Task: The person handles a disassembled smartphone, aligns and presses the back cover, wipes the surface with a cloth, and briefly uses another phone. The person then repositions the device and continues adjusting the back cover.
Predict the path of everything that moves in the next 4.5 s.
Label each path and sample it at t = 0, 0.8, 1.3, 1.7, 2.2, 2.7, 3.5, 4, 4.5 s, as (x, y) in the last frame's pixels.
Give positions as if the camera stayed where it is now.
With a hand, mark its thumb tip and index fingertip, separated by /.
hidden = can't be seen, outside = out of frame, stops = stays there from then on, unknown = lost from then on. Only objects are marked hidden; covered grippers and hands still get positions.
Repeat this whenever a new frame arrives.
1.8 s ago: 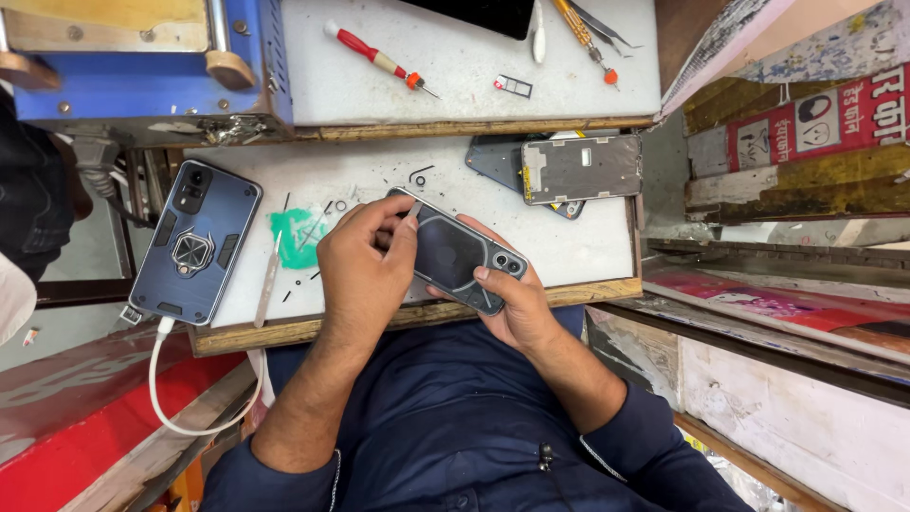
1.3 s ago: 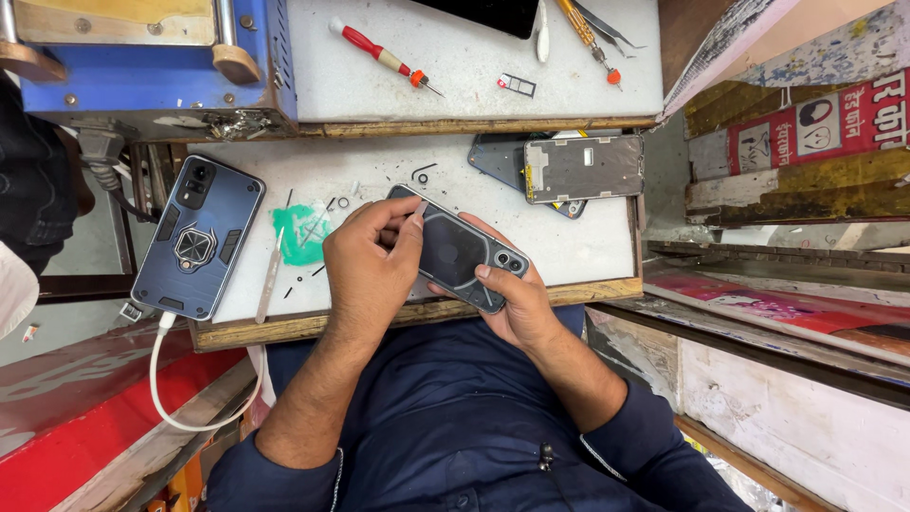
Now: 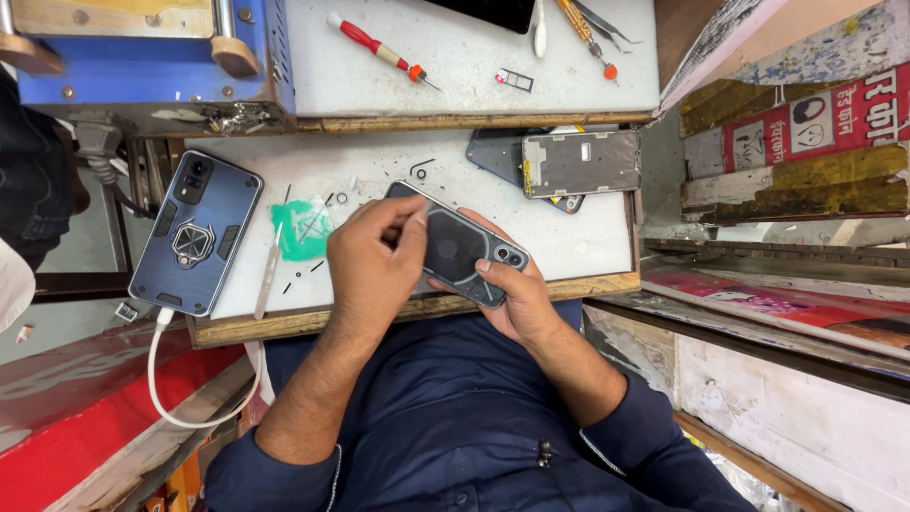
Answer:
gray smartphone with transparent back: (455, 246) (454, 247) (456, 248) (443, 253) (441, 255) (445, 251) (444, 257) (447, 248) (423, 236)
thin metal pry blade: (425, 210) (427, 211) (434, 215) (347, 190) hidden hidden (353, 250) (352, 253) hidden
left hand: (418, 214)/(419, 198) (422, 218)/(421, 202) (422, 220)/(424, 201) (331, 214)/(339, 189) (331, 221)/(326, 227) (343, 236)/(336, 241) (367, 238)/(358, 227) (352, 257)/(349, 247) (349, 217)/(348, 213)
right hand: (480, 267)/(461, 213) (480, 266)/(460, 213) (482, 262)/(458, 211) (487, 263)/(455, 213) (485, 262)/(452, 213) (489, 261)/(457, 212) (479, 268)/(452, 220) (488, 262)/(459, 213) (479, 262)/(441, 230)

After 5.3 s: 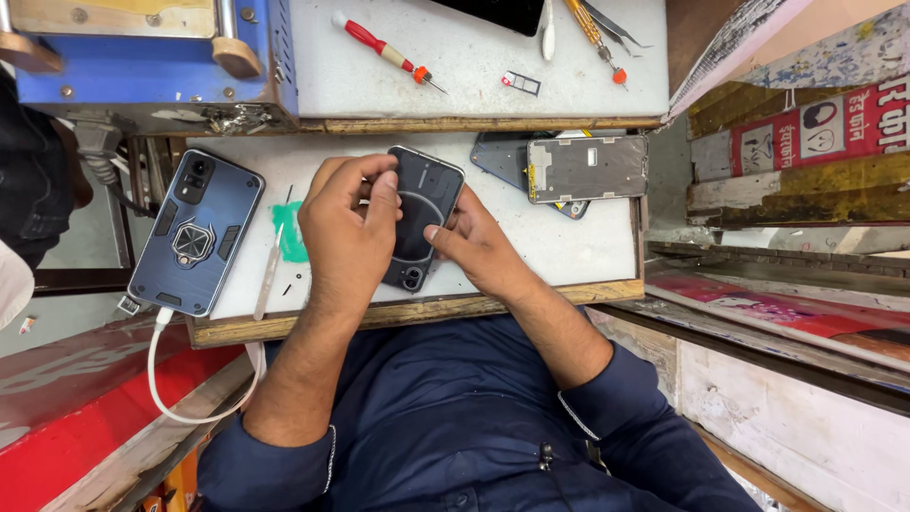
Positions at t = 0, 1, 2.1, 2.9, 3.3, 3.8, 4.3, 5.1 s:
gray smartphone with transparent back: (421, 216) (439, 205) (418, 169) (455, 212) (438, 218) (462, 244) (454, 235) (471, 232)
phone in blue ring-stand case: (196, 233) (196, 233) (196, 233) (196, 233) (196, 233) (196, 233) (206, 222) (114, 368)
white charging cable: (192, 421) (192, 421) (192, 421) (192, 421) (192, 421) (192, 421) (192, 421) (261, 445)
left hand: (391, 178)/(390, 162) (416, 172)/(412, 169) (449, 194)/(446, 181) (309, 245)/(308, 229) (296, 246)/(290, 233) (289, 244)/(285, 227) (242, 267)/(191, 213) (85, 412)/(127, 333)
right hand: (430, 231)/(427, 181) (430, 236)/(426, 181) (429, 231)/(423, 188) (475, 212)/(467, 156) (450, 241)/(417, 217) (473, 238)/(441, 207) (467, 234)/(440, 211) (218, 350)/(183, 305)

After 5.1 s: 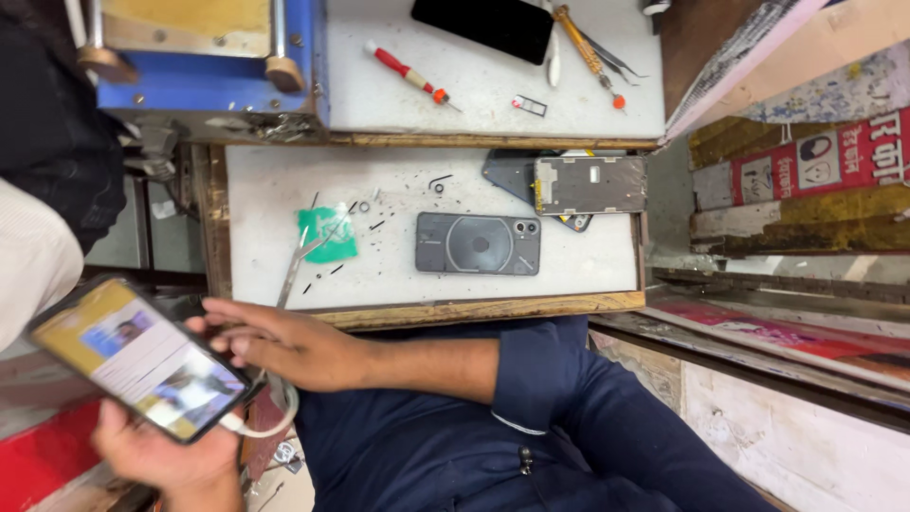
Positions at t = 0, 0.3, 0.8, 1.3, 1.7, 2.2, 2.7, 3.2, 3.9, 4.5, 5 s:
phone in blue ring-stand case: (139, 360) (181, 344) (194, 344) (208, 334) (206, 335) (216, 330) (178, 316) (174, 310) (161, 315) (227, 316) (216, 311)
white charging cable: (282, 422) (317, 417) (328, 420) (333, 408) (332, 410) (339, 406) (324, 386) (321, 383) (308, 392) (251, 443) (262, 433)
left hand: (107, 403)/(150, 331) (141, 372)/(183, 329) (159, 367)/(200, 330) (174, 354)/(200, 308) (170, 354)/(196, 304) (181, 349)/(203, 299) (148, 356)/(160, 304) (178, 347)/(160, 291) (121, 342)/(144, 296) (184, 307)/(181, 289) (245, 370)/(158, 292)
right hand: (236, 349)/(205, 305) (214, 325)/(188, 311) (222, 326)/(192, 314) (244, 319)/(211, 315) (244, 322)/(210, 317) (256, 316)/(222, 314) (390, 301)/(359, 288) (659, 221)/(657, 213) (666, 220)/(663, 215) (658, 220)/(654, 216) (658, 222)/(655, 217)

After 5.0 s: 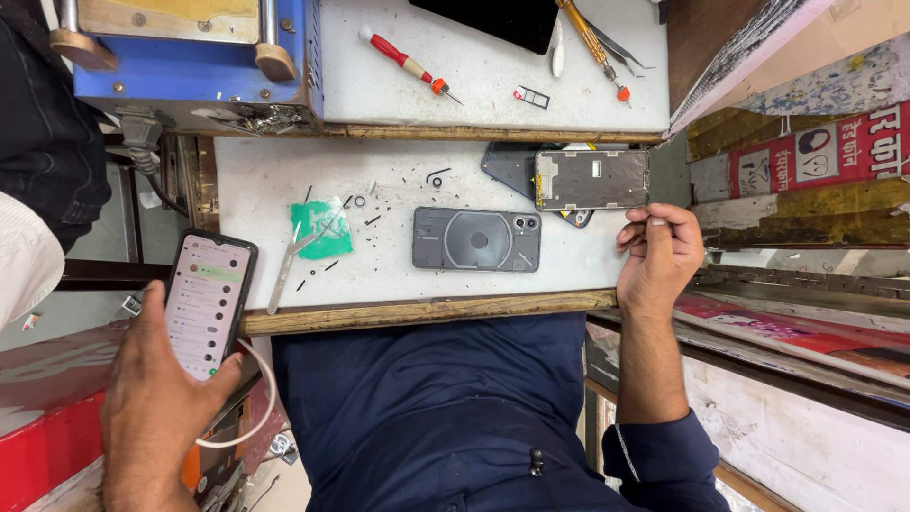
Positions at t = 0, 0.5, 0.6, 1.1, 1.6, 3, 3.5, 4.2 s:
gray smartphone with transparent back: (476, 239) (476, 239) (476, 239) (476, 239) (476, 239) (474, 241) (475, 244) (473, 263)
phone in blue ring-stand case: (208, 306) (209, 224) (207, 207) (198, 221) (189, 217) stops
white charging cable: (256, 428) (239, 404) (233, 402) (220, 420) (214, 421) (204, 424) stops
left hand: (238, 365)/(146, 286) (214, 275)/(124, 215) (199, 263)/(129, 210) (162, 258)/(118, 234) (166, 252)/(109, 227) (409, 257)/(402, 249) (406, 250)/(401, 245) (406, 252)/(398, 240)
right hand: (657, 216)/(654, 211) (658, 216)/(655, 210) (657, 216)/(655, 210) (659, 215)/(655, 210) (657, 216)/(654, 211) (506, 280)/(519, 221) (506, 287)/(535, 244) (503, 277)/(525, 223)

